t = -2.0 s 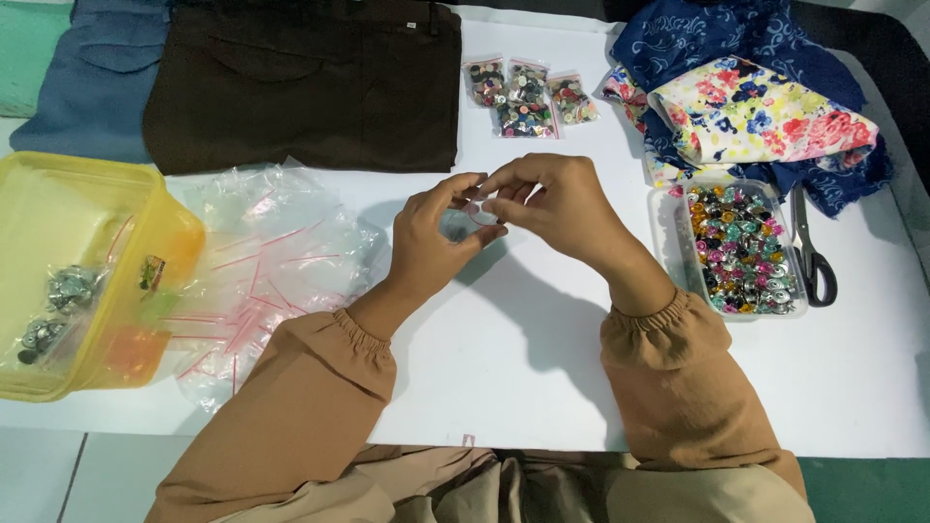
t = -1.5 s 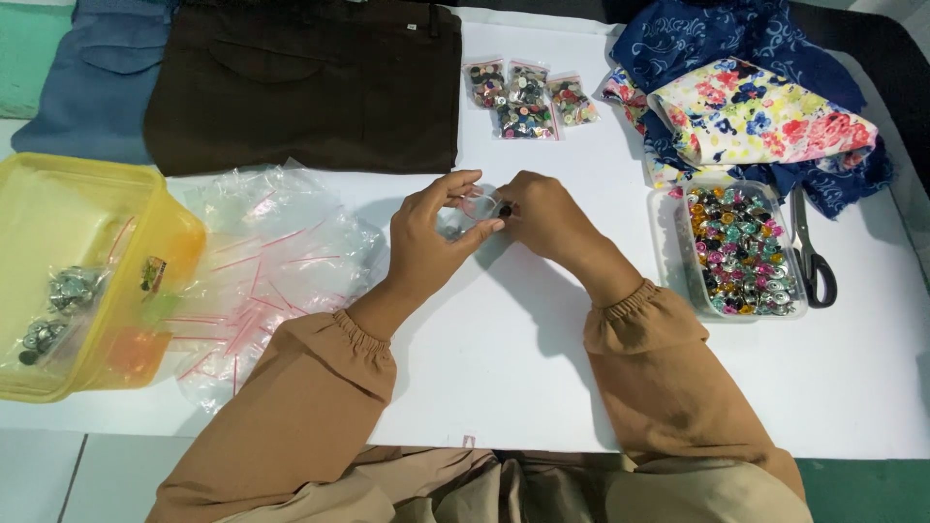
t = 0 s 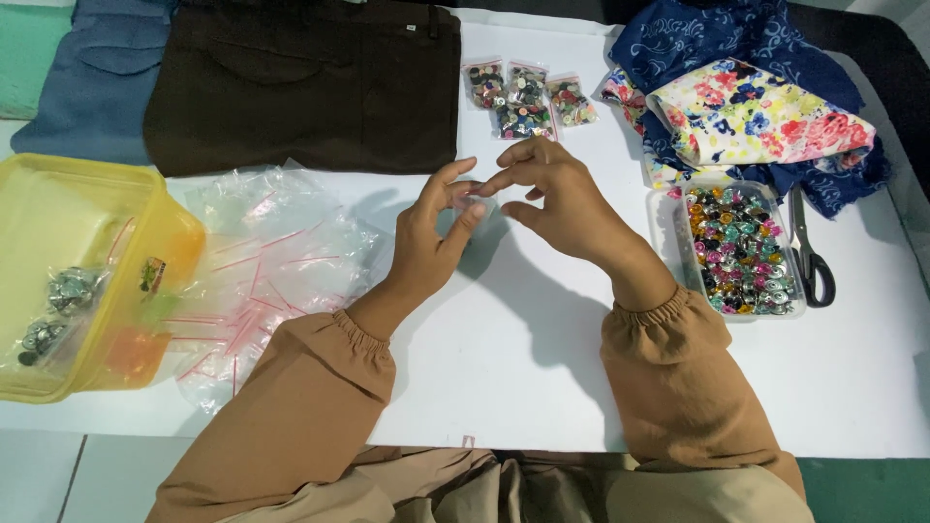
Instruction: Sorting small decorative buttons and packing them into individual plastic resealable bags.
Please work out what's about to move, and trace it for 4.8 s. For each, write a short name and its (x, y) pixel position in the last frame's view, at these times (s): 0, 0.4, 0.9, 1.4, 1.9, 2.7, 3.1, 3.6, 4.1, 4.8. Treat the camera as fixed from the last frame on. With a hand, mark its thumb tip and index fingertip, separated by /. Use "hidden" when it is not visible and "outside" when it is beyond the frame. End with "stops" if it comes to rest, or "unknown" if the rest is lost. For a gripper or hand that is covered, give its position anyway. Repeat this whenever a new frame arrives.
small zip bag of dark buttons: (472, 215) (481, 230) (474, 229) (216, 290) (39, 271) hidden hidden (94, 252) stops
left hand: (477, 207)/(468, 165) (484, 208)/(479, 165) (477, 228)/(480, 196) (240, 292)/(226, 268) (7, 272)/(4, 259) (66, 292)/(75, 289) (23, 267)/(39, 269) (304, 203)/(332, 226) (589, 208)/(582, 223) (711, 248)/(719, 218)
right hand: (509, 208)/(489, 190) (498, 194)/(499, 189) (495, 199)/(493, 164) (249, 268)/(238, 246) (73, 249)/(44, 256) (135, 254)/(146, 255) (87, 203)/(70, 209) (316, 455)/(310, 398) (443, 407)/(442, 362) (764, 226)/(749, 206)

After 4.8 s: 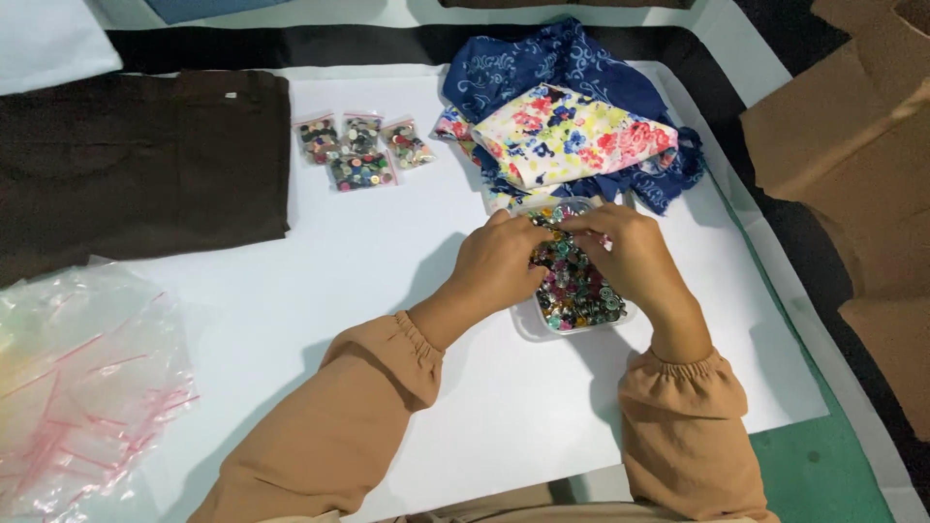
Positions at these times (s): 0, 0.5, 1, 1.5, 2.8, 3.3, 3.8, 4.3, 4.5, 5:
amber button: hidden hidden hidden hidden (514, 230) (424, 243) (345, 254) (348, 258) stops
left hand: (540, 269)/(544, 239) (541, 261)/(542, 238) (541, 258)/(548, 242) (545, 261)/(542, 251) (511, 238)/(516, 226) (348, 263)/(350, 257) (343, 263)/(343, 251) (344, 274)/(343, 247) (343, 255)/(340, 226) (481, 259)/(488, 248)
right hand: (579, 241)/(561, 225) (562, 251)/(554, 232) (561, 251)/(552, 235) (561, 255)/(553, 239) (554, 229)/(566, 225) (388, 283)/(380, 271) (369, 265)/(355, 225) (368, 262)/(356, 221) (373, 264)/(358, 225) (574, 206)/(559, 194)

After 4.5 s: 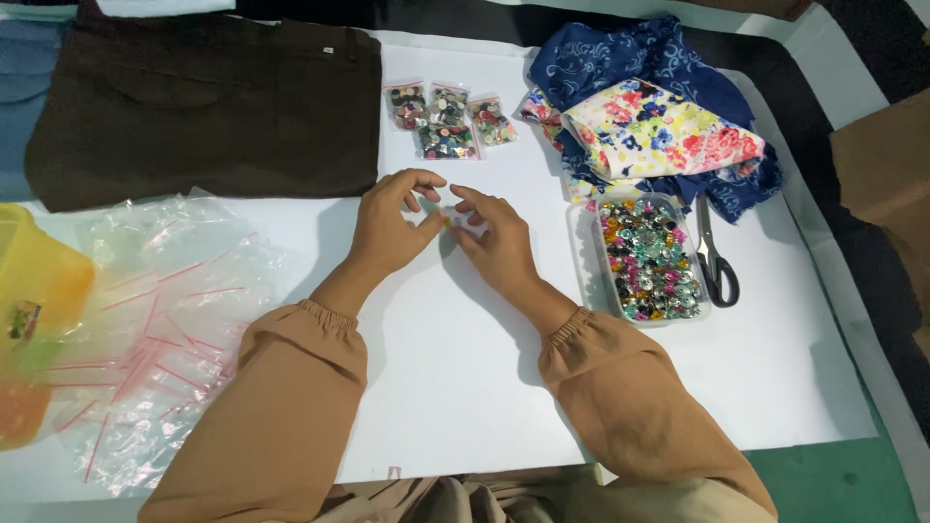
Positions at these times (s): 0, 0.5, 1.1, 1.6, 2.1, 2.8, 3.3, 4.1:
amber button: hidden hidden hidden hidden hidden (618, 206) (550, 217) (441, 235)
left hand: (438, 217)/(442, 188) (571, 239)/(582, 229) (614, 238)/(610, 233) (613, 221)/(613, 216) (615, 229)/(619, 216) (616, 214)/(620, 203) (619, 205)/(622, 191) (433, 243)/(438, 236)
right hand: (460, 230)/(455, 189) (669, 199)/(658, 185) (639, 225)/(636, 217) (630, 221)/(624, 211) (615, 232)/(621, 217) (624, 229)/(622, 214) (631, 215)/(629, 209) (464, 241)/(462, 229)

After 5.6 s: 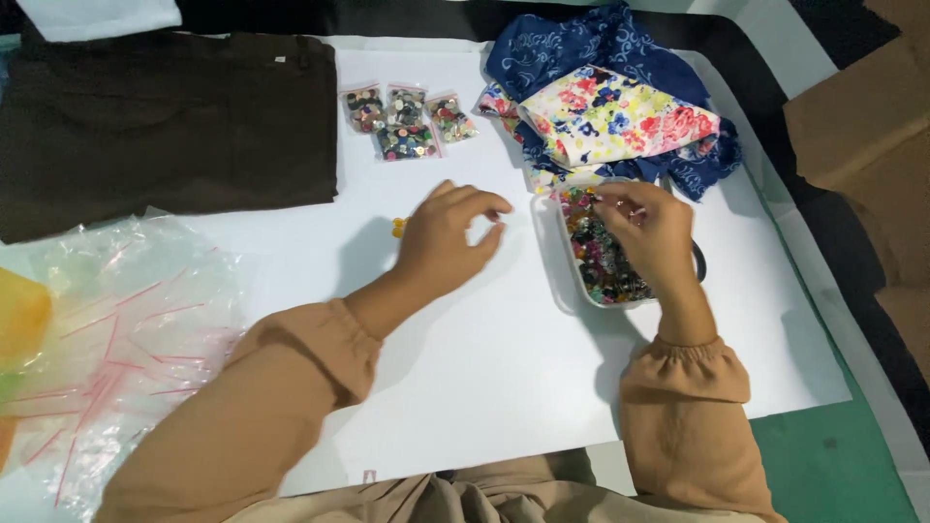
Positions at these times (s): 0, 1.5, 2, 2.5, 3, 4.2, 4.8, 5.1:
amber button: hidden hidden hidden hidden hidden (437, 253) (410, 240) (408, 242)
left hand: (495, 227)/(507, 212) (590, 256)/(596, 253) (579, 256)/(577, 251) (583, 251)/(580, 248) (580, 256)/(578, 250) (397, 246)/(391, 238) (391, 251)/(386, 239) (387, 250)/(385, 238)
right hand: (600, 205)/(598, 187) (645, 248)/(644, 235) (626, 252)/(620, 238) (621, 247)/(619, 233) (624, 241)/(624, 229) (440, 256)/(440, 246) (410, 250)/(408, 232) (418, 251)/(410, 232)

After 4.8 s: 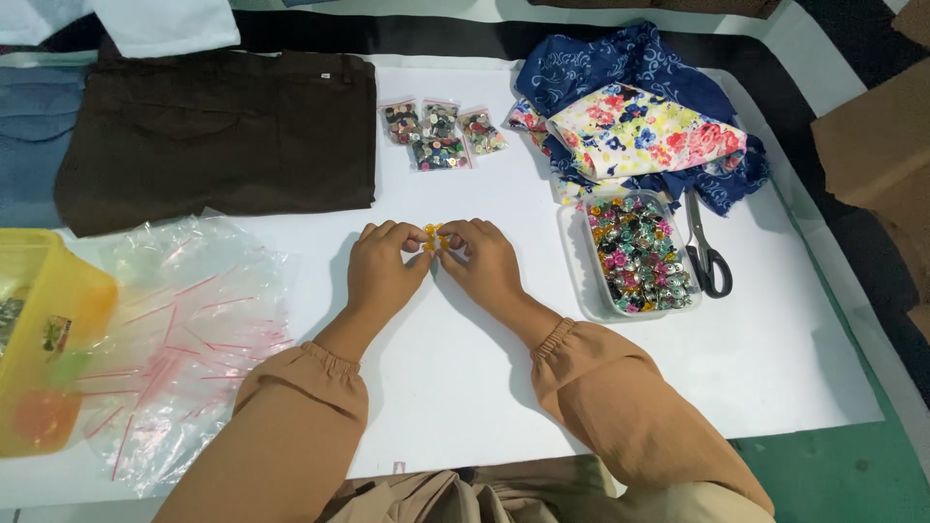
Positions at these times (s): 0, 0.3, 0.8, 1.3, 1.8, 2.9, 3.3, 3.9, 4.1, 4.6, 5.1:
left hand: (425, 254)/(421, 242) (422, 253)/(420, 241) (509, 265)/(517, 251) (594, 237)/(597, 234) (595, 240)/(592, 236) (604, 230)/(603, 230) (610, 224)/(611, 222) (610, 220)/(609, 219) (606, 215)/(605, 217) (606, 247)/(601, 241) (611, 246)/(609, 239)
right hand: (444, 253)/(442, 236) (451, 255)/(444, 236) (560, 242)/(568, 221) (646, 217)/(639, 198) (615, 239)/(610, 228) (638, 218)/(640, 209) (635, 221)/(637, 214) (630, 221)/(634, 213) (629, 226)/(632, 214) (635, 224)/(636, 214) (638, 220)/(638, 209)

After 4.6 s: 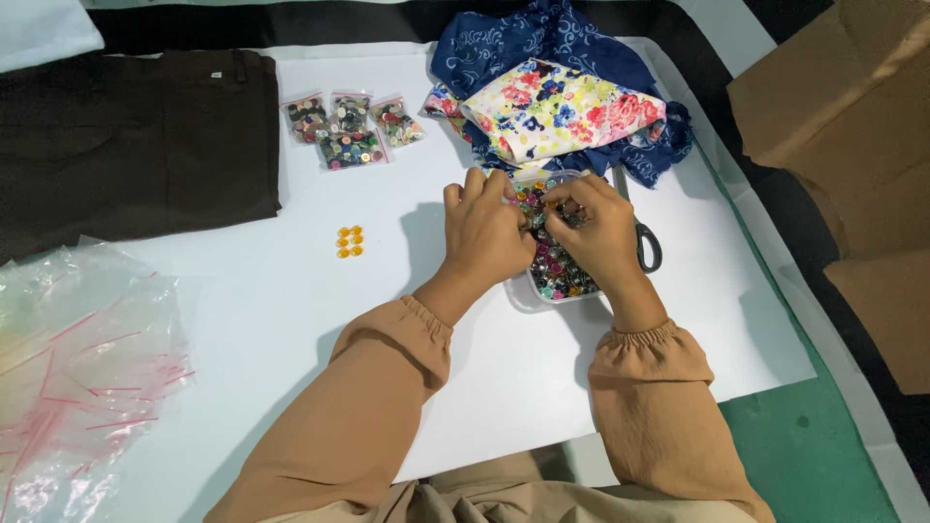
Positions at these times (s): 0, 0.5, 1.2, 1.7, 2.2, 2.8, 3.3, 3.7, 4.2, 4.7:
amber button: (551, 205) (549, 206) (354, 260) (348, 261) (344, 265) (340, 271) (340, 271) (340, 271) (340, 271) hidden
empty clear zip bag: hidden hidden hidden hidden hidden hidden (78, 400) (100, 397) (51, 395) (184, 230)
left hand: (524, 235)/(517, 229) (527, 233)/(524, 227) (327, 269)/(326, 266) (330, 269)/(337, 262) (305, 248)/(301, 229) (73, 400)/(70, 363) (94, 410)/(36, 354) (105, 401)/(96, 369) (104, 412)/(13, 356) (169, 240)/(209, 207)
right hand: (548, 209)/(547, 198) (549, 204)/(547, 192) (363, 260)/(356, 254) (357, 266)/(347, 261) (341, 269)/(332, 263) (154, 431)/(133, 426) (110, 395)/(81, 378) (117, 386)/(103, 387) (102, 319)/(93, 313) (262, 248)/(261, 240)

